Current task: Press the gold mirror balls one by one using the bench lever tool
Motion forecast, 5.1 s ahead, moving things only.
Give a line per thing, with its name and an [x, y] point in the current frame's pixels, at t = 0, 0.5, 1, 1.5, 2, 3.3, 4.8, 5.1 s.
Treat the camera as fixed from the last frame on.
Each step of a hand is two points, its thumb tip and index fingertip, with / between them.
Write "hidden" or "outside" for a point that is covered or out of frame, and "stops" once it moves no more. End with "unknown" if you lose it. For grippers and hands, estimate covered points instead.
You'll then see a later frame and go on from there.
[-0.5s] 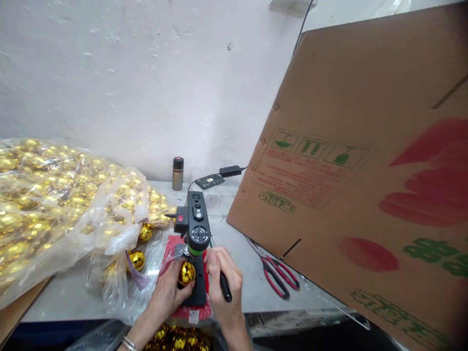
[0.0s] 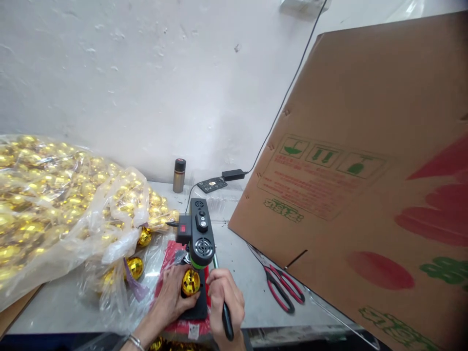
gold mirror ball: [134, 268] [134, 268] [134, 268] [134, 268] [134, 268] [168, 277] [191, 283] [191, 283]
black-handled lever of the bench press tool: [227, 320] [225, 322] [224, 321] [224, 321] [237, 307] [233, 296] [224, 322] [224, 320]
left hand: [194, 292]/[193, 274] [195, 292]/[194, 274] [194, 292]/[192, 277] [195, 291]/[194, 274] [192, 294]/[193, 272] [170, 269]/[170, 262] [196, 292]/[193, 275] [195, 293]/[194, 276]
right hand: [217, 281]/[207, 297] [217, 288]/[205, 300] [217, 289]/[204, 300] [218, 289]/[204, 300] [222, 267]/[209, 289] [219, 261]/[212, 286] [217, 286]/[205, 300] [217, 288]/[205, 301]

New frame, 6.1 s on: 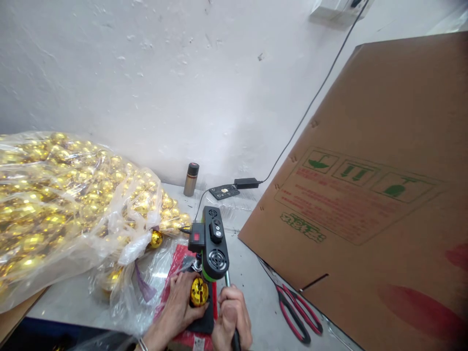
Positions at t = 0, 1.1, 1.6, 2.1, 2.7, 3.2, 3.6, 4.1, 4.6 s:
gold mirror ball: [199, 292] [189, 339] hidden hidden hidden hidden hidden hidden hidden
gold mirror ball: [155, 239] [155, 239] [157, 236] [172, 268] [191, 287] [198, 292] stops
black-handled lever of the bench press tool: [235, 339] [244, 333] [240, 336] [246, 324] [247, 326] [248, 332] [237, 345] stops
left hand: [201, 301]/[201, 283] [183, 322]/[185, 289] [163, 232]/[165, 230] [175, 259]/[176, 256] [195, 291]/[190, 271] [200, 298]/[199, 276] [202, 300]/[200, 279] stops
right hand: [230, 305]/[213, 315] [232, 286]/[219, 304] [229, 292]/[218, 306] [235, 282]/[224, 306] [234, 283]/[226, 309] [234, 286]/[223, 305] [230, 302]/[217, 317] [227, 303]/[215, 318] [231, 304]/[216, 315]

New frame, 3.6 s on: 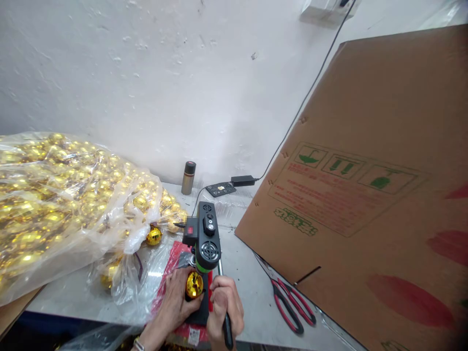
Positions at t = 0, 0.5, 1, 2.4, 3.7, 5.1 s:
gold mirror ball: [154, 235] [154, 235] [154, 235] [154, 235] [186, 282] [194, 286]
black-handled lever of the bench press tool: [227, 330] [227, 328] [226, 328] [232, 314] [233, 319] [227, 327]
right hand: [222, 291]/[209, 305] [220, 292]/[208, 307] [223, 293]/[209, 304] [222, 278]/[211, 289] [223, 277]/[212, 293] [219, 293]/[207, 303]

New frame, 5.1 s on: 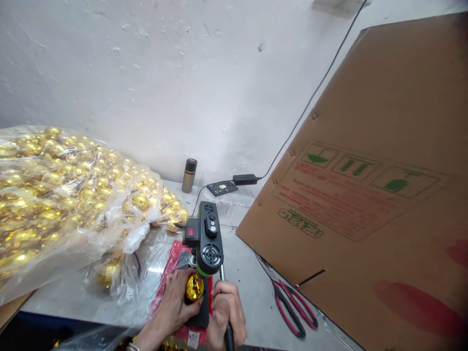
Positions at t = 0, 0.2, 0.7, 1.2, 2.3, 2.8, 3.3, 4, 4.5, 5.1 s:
gold mirror ball: hidden hidden hidden hidden hidden [177, 269] [184, 276] [193, 286] stops
black-handled lever of the bench press tool: [229, 335] [229, 334] [228, 336] [214, 331] [233, 332] [242, 315] [240, 324] [230, 339] stops
right hand: [221, 299]/[207, 308] [221, 299]/[207, 309] [221, 298]/[208, 308] [216, 303]/[203, 308] [224, 286]/[211, 300] [229, 272]/[217, 295] [228, 279]/[215, 298] [222, 295]/[209, 309] [222, 297]/[208, 312] [220, 299]/[208, 310]

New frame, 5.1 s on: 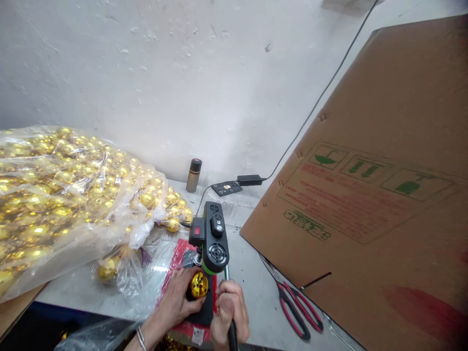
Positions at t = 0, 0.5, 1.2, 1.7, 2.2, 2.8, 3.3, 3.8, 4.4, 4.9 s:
gold mirror ball: [173, 225] [173, 225] [177, 226] [175, 249] [194, 286] [200, 288] [199, 283] [199, 284] [202, 291] [188, 350]
black-handled lever of the bench press tool: [232, 334] [244, 327] [245, 322] [246, 318] [248, 315] [239, 333] [235, 335] [233, 335] [220, 327] [241, 319]
left hand: [199, 296]/[202, 276] [198, 296]/[200, 271] [178, 231]/[183, 223] [181, 244]/[181, 240] [198, 280]/[192, 265] [200, 293]/[200, 270] [202, 295]/[201, 276] [201, 294]/[201, 274] [201, 287]/[198, 267] [174, 287]/[172, 263]
right hand: [225, 298]/[213, 308] [231, 282]/[218, 297] unknown

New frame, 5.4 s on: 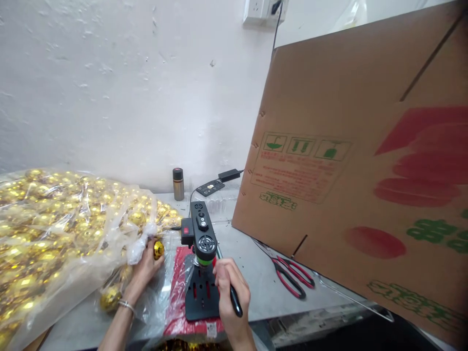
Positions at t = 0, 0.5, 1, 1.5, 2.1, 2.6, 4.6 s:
gold mirror ball: [167, 263] [192, 280] [202, 285] [202, 283] [202, 281] [202, 282] hidden
black-handled lever of the bench press tool: [235, 300] [235, 283] [236, 290] [235, 307] [234, 314] [233, 313] [234, 257]
large clear plastic bag of gold balls: [70, 239] [70, 239] [70, 239] [70, 239] [70, 239] [70, 239] [3, 251]
right hand: [224, 267]/[213, 284] [223, 252]/[220, 276] [223, 257]/[219, 279] [223, 274]/[214, 289] [221, 283]/[213, 294] [221, 282]/[213, 293] [120, 262]/[113, 254]

